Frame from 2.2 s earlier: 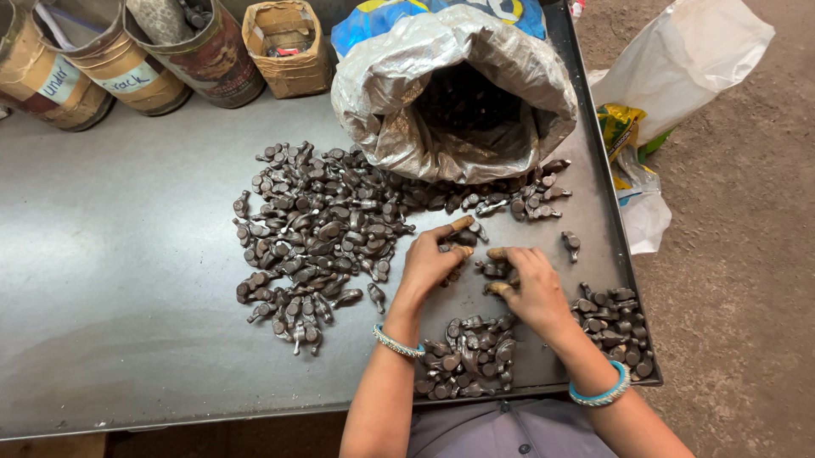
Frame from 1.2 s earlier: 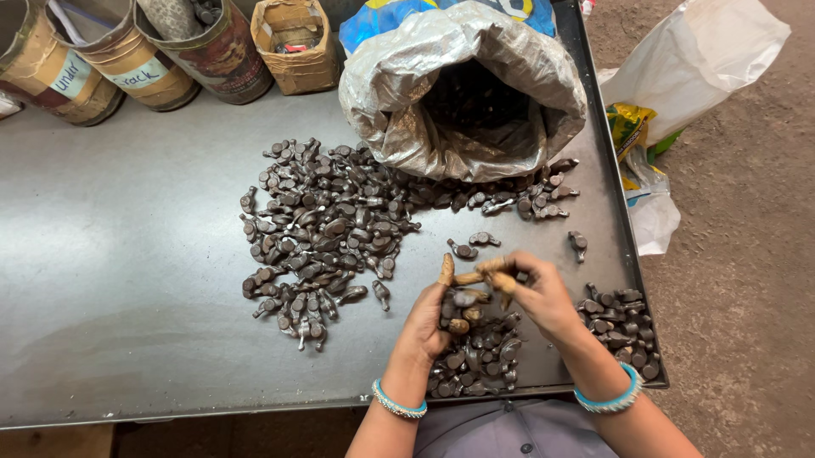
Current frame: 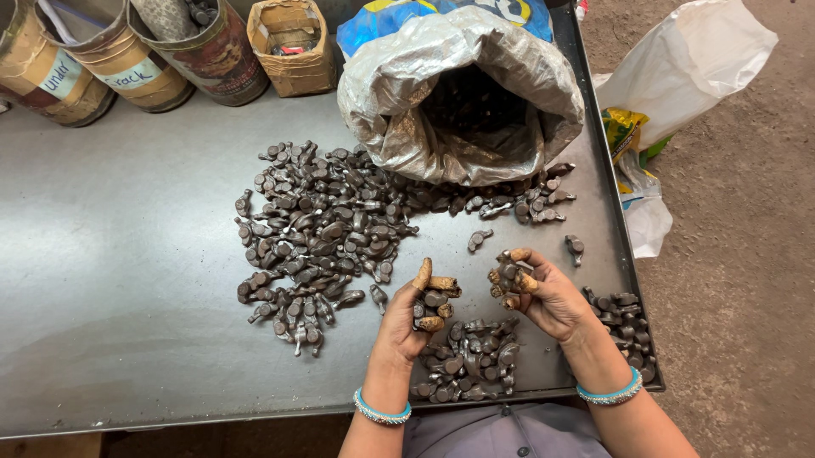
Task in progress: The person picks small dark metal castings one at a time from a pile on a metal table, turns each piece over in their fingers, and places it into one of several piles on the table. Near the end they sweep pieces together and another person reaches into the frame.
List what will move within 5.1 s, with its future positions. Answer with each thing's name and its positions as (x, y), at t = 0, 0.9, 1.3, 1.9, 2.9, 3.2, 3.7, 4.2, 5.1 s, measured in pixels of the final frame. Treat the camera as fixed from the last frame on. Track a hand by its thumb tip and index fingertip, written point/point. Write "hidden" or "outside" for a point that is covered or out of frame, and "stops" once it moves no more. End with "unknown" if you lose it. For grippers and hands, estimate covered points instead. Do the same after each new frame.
small dark metal casting: (479, 239) (479, 239) (479, 239) (478, 241) (499, 291) (496, 290) hidden hidden hidden
small dark metal casting: (508, 274) (504, 285) (503, 284) (438, 301) hidden hidden hidden hidden hidden
small dark metal casting: hidden hidden hidden hidden hidden hidden hidden (485, 235) (492, 275)
left hand: (422, 265)/(444, 282) (423, 267)/(445, 283) (423, 268)/(447, 287) (431, 272)/(446, 287) (468, 289)/(479, 290) (466, 286)/(478, 291) (449, 172)/(472, 199) (465, 215)/(467, 195) (488, 307)/(474, 272)
right hand: (526, 275)/(514, 256) (520, 294)/(523, 273) (520, 294)/(522, 272) (492, 257)/(472, 240) (513, 286)/(502, 276) (510, 286)/(500, 277) (503, 232)/(503, 210) (497, 247)/(484, 224) (508, 277)/(513, 258)

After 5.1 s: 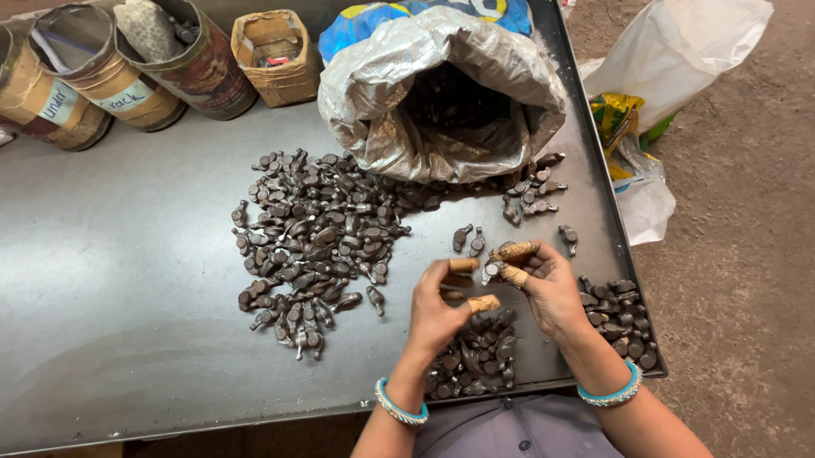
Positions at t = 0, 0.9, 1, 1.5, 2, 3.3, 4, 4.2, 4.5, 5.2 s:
small dark metal casting: (478, 242) (478, 242) (478, 242) (478, 242) (478, 242) (478, 242) (481, 234) (493, 246) (502, 258) (426, 300)
small dark metal casting: (493, 270) (490, 284) (490, 284) (434, 269) (445, 281) hidden hidden hidden hidden hidden
left hand: (489, 301)/(473, 268) (473, 290)/(472, 275) (473, 287)/(472, 275) (448, 260)/(451, 259) (455, 269)/(460, 267) (480, 305)/(471, 294) (477, 313)/(474, 297) (476, 307)/(477, 297) (464, 284)/(469, 280) (415, 270)/(427, 281)
right hand: (508, 270)/(512, 251) (510, 288)/(505, 273) (508, 288)/(504, 274) (519, 258)/(496, 229) (516, 268)/(512, 253) (474, 254)/(492, 219) (490, 247)/(493, 220) (493, 246)/(500, 225) (515, 261)/(511, 247) (455, 247)/(470, 225)

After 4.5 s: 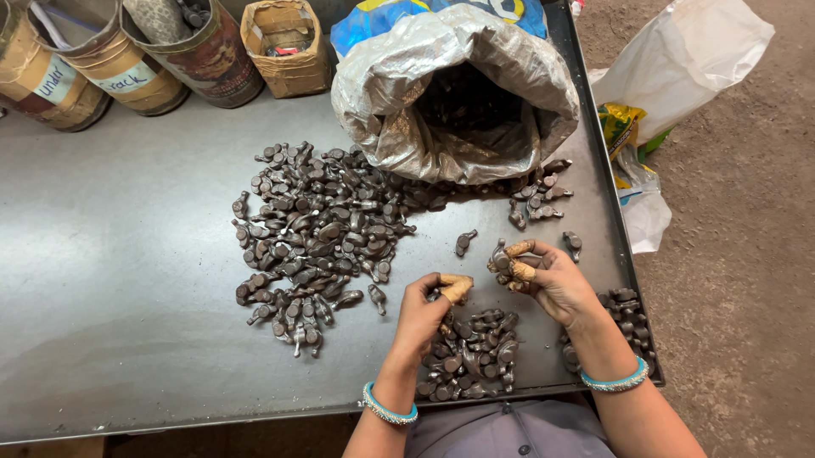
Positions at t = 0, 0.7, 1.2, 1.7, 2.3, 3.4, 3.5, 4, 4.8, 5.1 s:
small dark metal casting: (465, 242) (464, 238) (517, 257) (495, 285) hidden hidden hidden hidden hidden hidden
small dark metal casting: (502, 262) (423, 300) hidden hidden hidden hidden hidden hidden hidden hidden
left hand: (463, 286)/(467, 282) (413, 270)/(424, 282) (429, 271)/(438, 281) (440, 270)/(455, 284) (474, 316)/(477, 302) (450, 267)/(470, 280) (445, 262)/(473, 279) (470, 289)/(472, 275) (471, 294)/(473, 283) (473, 294)/(481, 293)
right hand: (514, 265)/(510, 251) (455, 249)/(470, 227) (526, 260)/(502, 245) (514, 284)/(496, 270) (506, 239)/(516, 211) (513, 281)/(493, 268) (500, 278)/(491, 261) (532, 257)/(525, 235) (506, 281)/(503, 262) (508, 280)/(495, 269)

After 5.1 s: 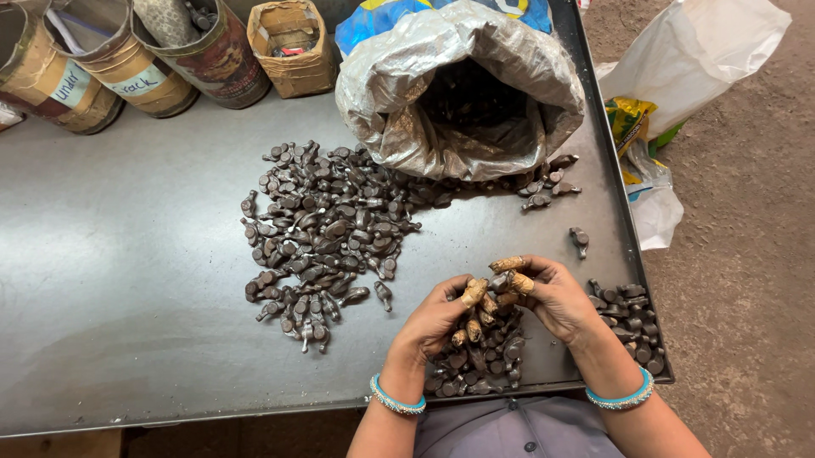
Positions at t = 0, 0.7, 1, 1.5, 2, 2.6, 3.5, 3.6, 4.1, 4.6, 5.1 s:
small dark metal casting: (579, 239) (579, 239) (579, 239) (548, 246) (492, 280) (502, 294) (477, 329) hidden hidden hidden hidden
small cluster of dark metal castings: (548, 183) (548, 183) (548, 183) (548, 183) (548, 183) (548, 183) (548, 183) (548, 183) (540, 190) (454, 203) (438, 213)
left hand: (480, 290)/(489, 290) (466, 264)/(483, 278) (446, 147)/(473, 162) (470, 235)/(457, 216) (478, 300)/(470, 286) (478, 300)/(475, 295) (454, 334)/(458, 312) (453, 338)/(453, 309) (427, 379)/(421, 298) (444, 379)/(437, 304) (435, 392)/(421, 306)
right hand: (516, 277)/(502, 265) (502, 298)/(497, 285) (531, 267)/(536, 245) (551, 251)/(546, 239) (507, 284)/(503, 266) (517, 287)/(506, 278) (507, 339)/(498, 323) (512, 330)/(500, 311) (524, 221)/(553, 139) (452, 231)/(466, 177) (477, 287)/(474, 213)

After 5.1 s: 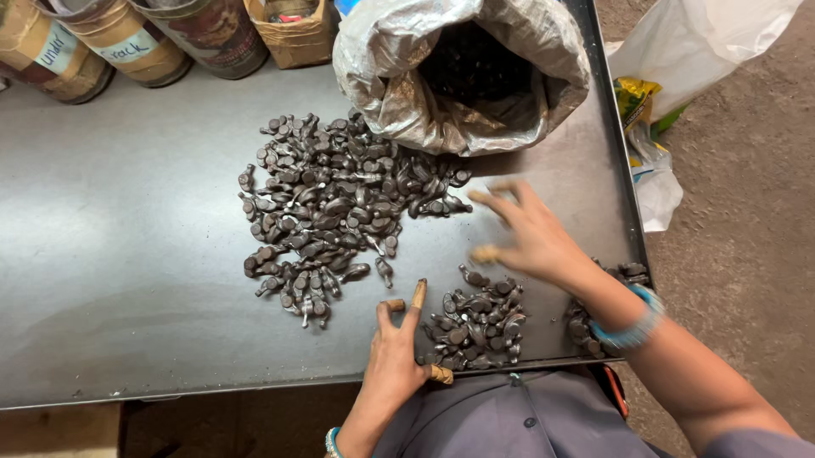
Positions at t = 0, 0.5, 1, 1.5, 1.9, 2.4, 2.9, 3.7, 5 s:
small heap of dark metal castings: (476, 324) (484, 315) (555, 228) (593, 217) (588, 207) stops
bunch of dark metal castings: (306, 289) (306, 289) (306, 289) (306, 289) (306, 289) (306, 289) (322, 282) (458, 278) (453, 262)
left hand: (432, 370)/(419, 285) (451, 340)/(458, 268) (529, 258)/(511, 180) (567, 259)/(565, 172) (463, 257)/(448, 222) (309, 321)/(243, 246) (325, 311)/(284, 249) (448, 299)/(437, 241) (482, 305)/(474, 288)
right hand: (476, 267)/(474, 192) (503, 341)/(502, 264) (557, 260)/(552, 183) (598, 255)/(604, 180) (466, 366)/(454, 329) (600, 203)/(608, 200) (578, 170)/(588, 157) (516, 303)/(493, 271) (509, 288)/(505, 273)

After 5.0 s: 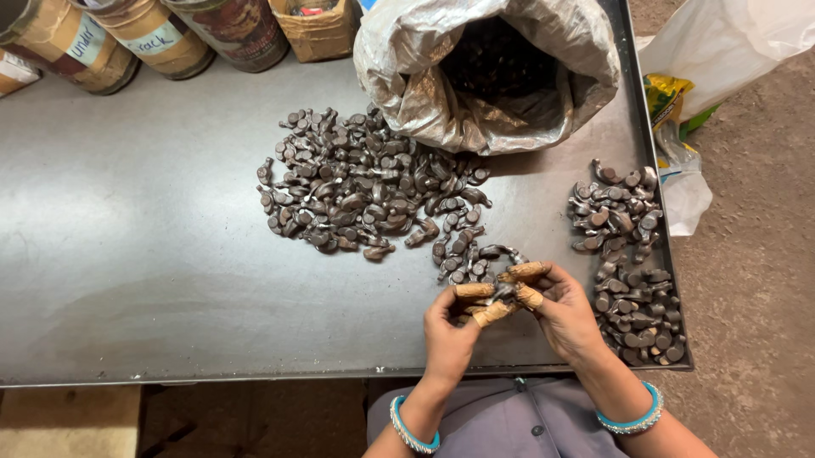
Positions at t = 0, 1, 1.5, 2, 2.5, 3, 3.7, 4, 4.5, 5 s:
small dark metal casting: (504, 293) (434, 293) (436, 297) (440, 302) hidden hidden hidden hidden hidden hidden
small dark metal casting: hidden (499, 286) (508, 306) (524, 298) (508, 295) (541, 267) hidden hidden hidden hidden
small dark metal casting: hidden hidden hidden hidden hidden hidden (519, 297) (514, 312) (532, 279) (534, 281)
left hand: (496, 306)/(489, 288) (416, 261)/(434, 265) (422, 264)/(433, 268) (432, 267)/(440, 271) (490, 297)/(488, 288) (479, 295)/(481, 289) (439, 279)/(440, 276) (446, 279)/(447, 280) (446, 278)/(446, 277) (468, 284)/(470, 284)
right hand: (525, 289)/(521, 274) (514, 303)/(493, 272) (513, 310)/(516, 287) (538, 299)/(526, 288) (519, 308)/(534, 273) (545, 274)/(548, 254) (520, 295)/(516, 280) (532, 325)/(523, 296) (546, 281)/(527, 270) (549, 282)/(530, 269)

